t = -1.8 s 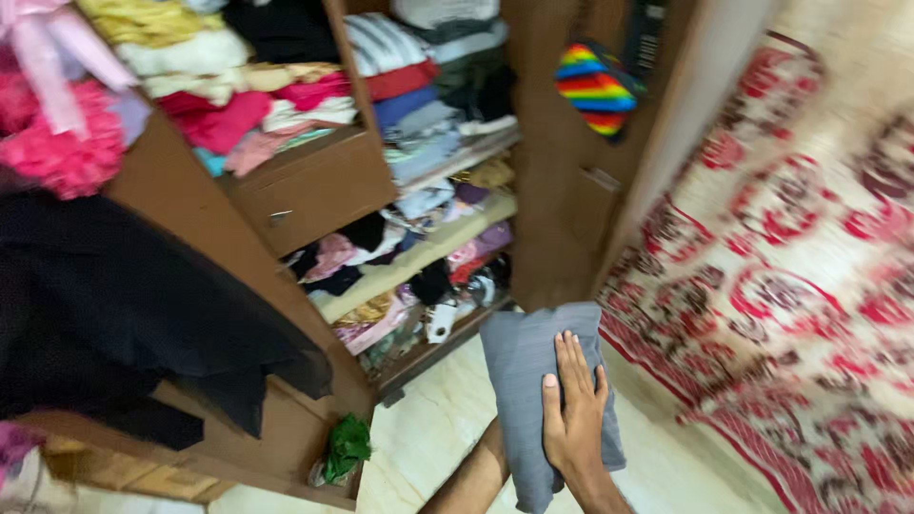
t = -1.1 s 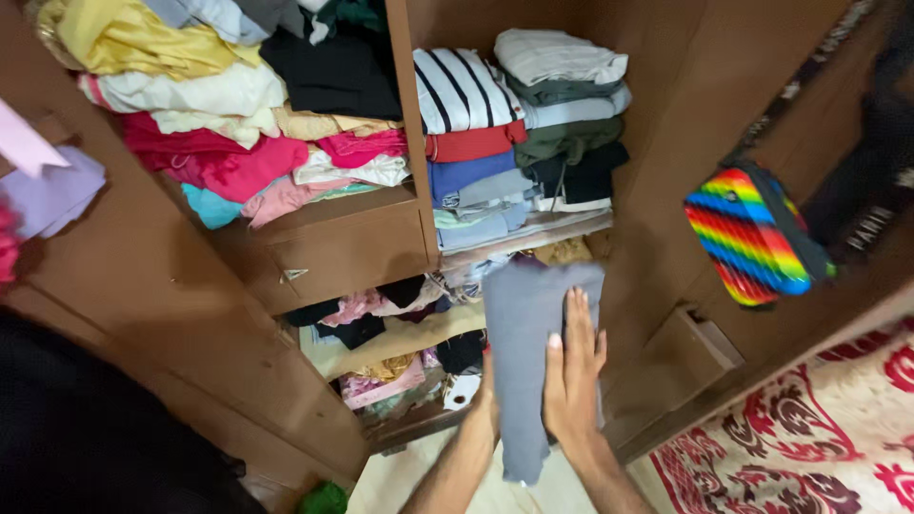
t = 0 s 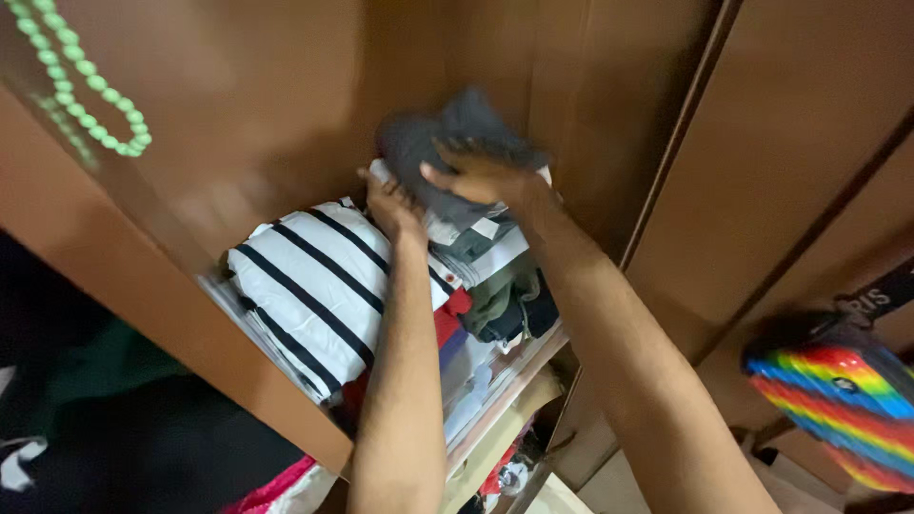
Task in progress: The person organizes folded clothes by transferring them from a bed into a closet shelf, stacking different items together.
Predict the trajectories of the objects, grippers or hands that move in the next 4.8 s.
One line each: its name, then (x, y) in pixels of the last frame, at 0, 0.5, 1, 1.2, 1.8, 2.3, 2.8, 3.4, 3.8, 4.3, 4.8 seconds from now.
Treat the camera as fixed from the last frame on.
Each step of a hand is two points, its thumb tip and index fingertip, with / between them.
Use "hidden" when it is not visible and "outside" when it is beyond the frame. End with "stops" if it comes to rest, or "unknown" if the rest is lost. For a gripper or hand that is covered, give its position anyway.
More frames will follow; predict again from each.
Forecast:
dark gray folded garment: (457, 150) (455, 142) (454, 57) stops
left hand: (368, 162)/(402, 160) (421, 178)/(381, 165) (542, 302)/(521, 277) (664, 463)/(660, 434) outside outside outside unknown
right hand: (421, 170)/(439, 130) (445, 182)/(450, 147) (534, 346)/(530, 292) (639, 512)/(634, 447) outside outside outside outside outside unknown

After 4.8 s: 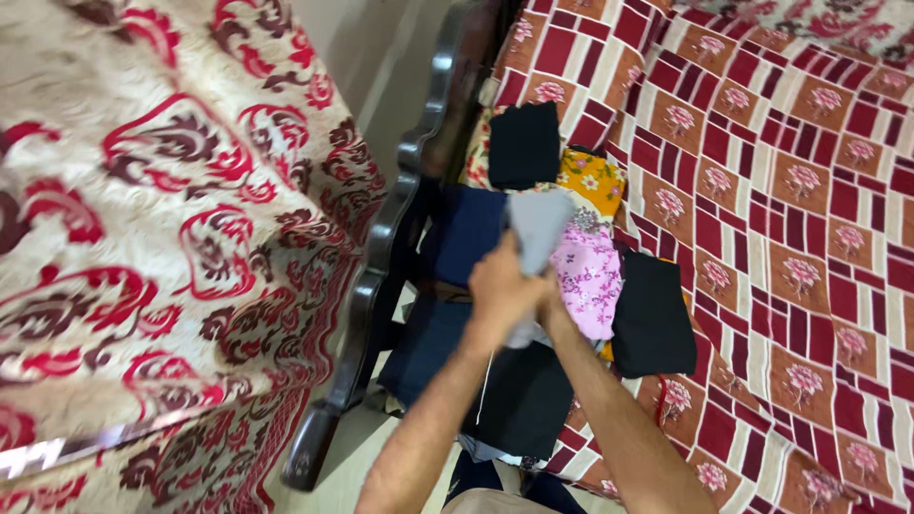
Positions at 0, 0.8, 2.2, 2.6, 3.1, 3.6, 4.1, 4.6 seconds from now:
light gray folded garment: (534, 250) outside hidden hidden hidden hidden hidden hidden
left hand: (541, 272)/(516, 234) outside unknown
right hand: (544, 263)/(529, 248) outside unknown

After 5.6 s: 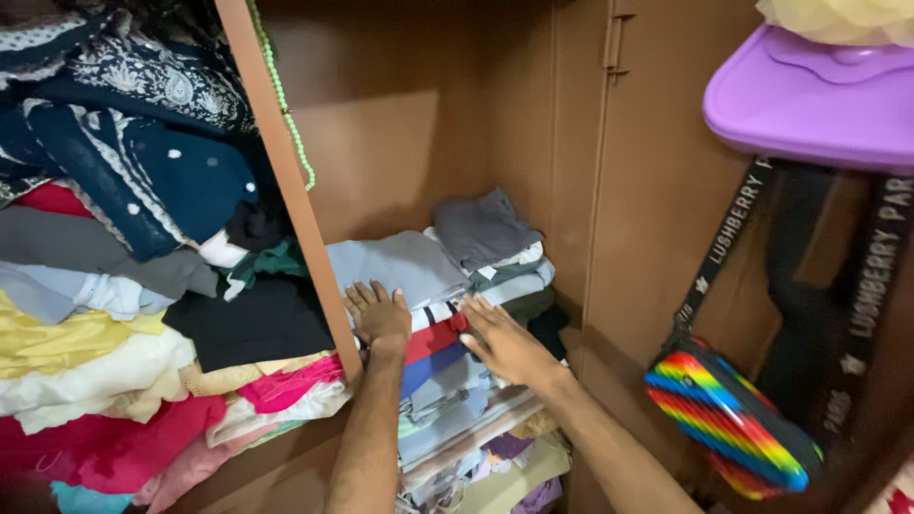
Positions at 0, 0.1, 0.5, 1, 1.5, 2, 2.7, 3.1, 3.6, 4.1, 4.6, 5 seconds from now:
left hand: (398, 293)/(372, 280) (399, 295)/(373, 283) (467, 386)/(441, 352) outside unknown
right hand: (465, 341)/(466, 307) (480, 361)/(479, 324) unknown

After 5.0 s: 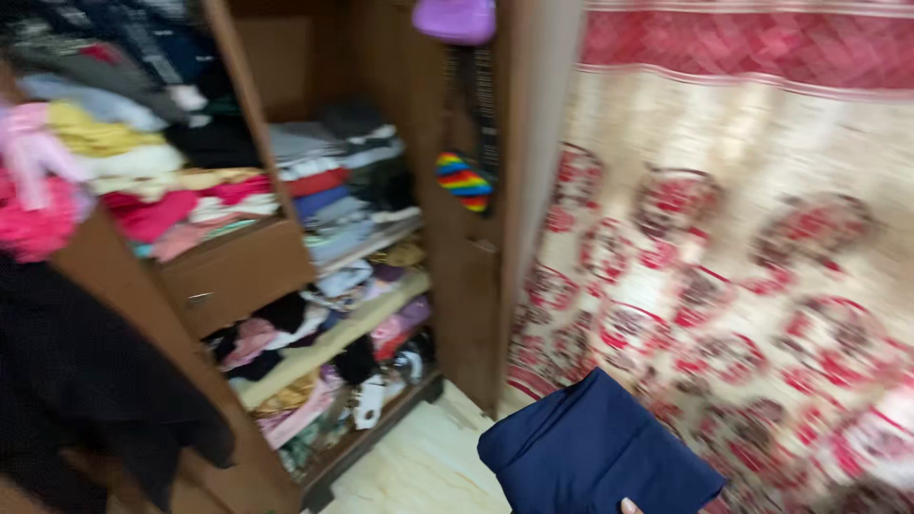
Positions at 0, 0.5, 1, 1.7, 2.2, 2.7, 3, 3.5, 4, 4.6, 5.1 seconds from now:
navy blue folded garment: (593, 454) (368, 297) (357, 188) (329, 120) (328, 138) (328, 135) (328, 132) (321, 120) (321, 114) (327, 123) (328, 120)
left hand: (521, 479)/(558, 455) (278, 329)/(339, 308) (342, 196)/(330, 190) (310, 113)/(317, 117) (313, 143)/(299, 145) (324, 134)/(321, 130) (327, 135)/(324, 131) (329, 135)/(324, 132) (328, 135)/(325, 133) (351, 133)/(352, 126) (342, 133)/(336, 129)
right hand: (636, 468)/(623, 444) (423, 316)/(432, 304) (389, 193)/(388, 185) (343, 105)/(344, 105) (332, 124)/(331, 113) (332, 134)/(333, 129) (335, 133)/(337, 131) (356, 144)/(333, 128) (344, 146)/(325, 127) (359, 150)/(341, 131) (359, 153)/(347, 133)

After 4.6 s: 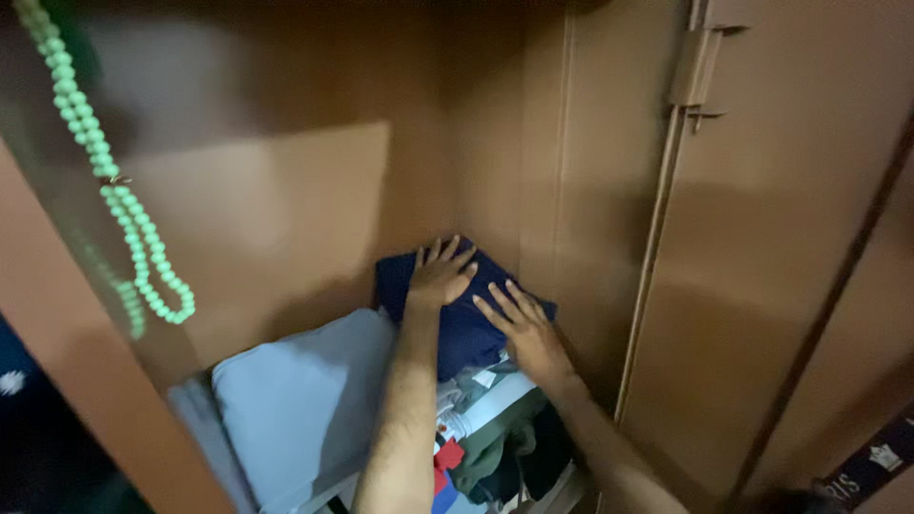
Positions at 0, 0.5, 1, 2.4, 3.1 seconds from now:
light gray folded garment: (303, 407) (303, 407) (303, 407) (303, 407) (333, 388)
navy blue folded garment: (460, 308) (466, 307) (452, 306) (424, 323) (424, 323)
left hand: (473, 268)/(470, 247) (456, 269)/(438, 255) (442, 278)/(423, 261) (342, 329)/(305, 319) (314, 357)/(269, 353)
right hand: (511, 334)/(476, 299) (515, 348)/(489, 303) (455, 276)/(452, 251) (418, 290)/(419, 271) (405, 294)/(419, 270)

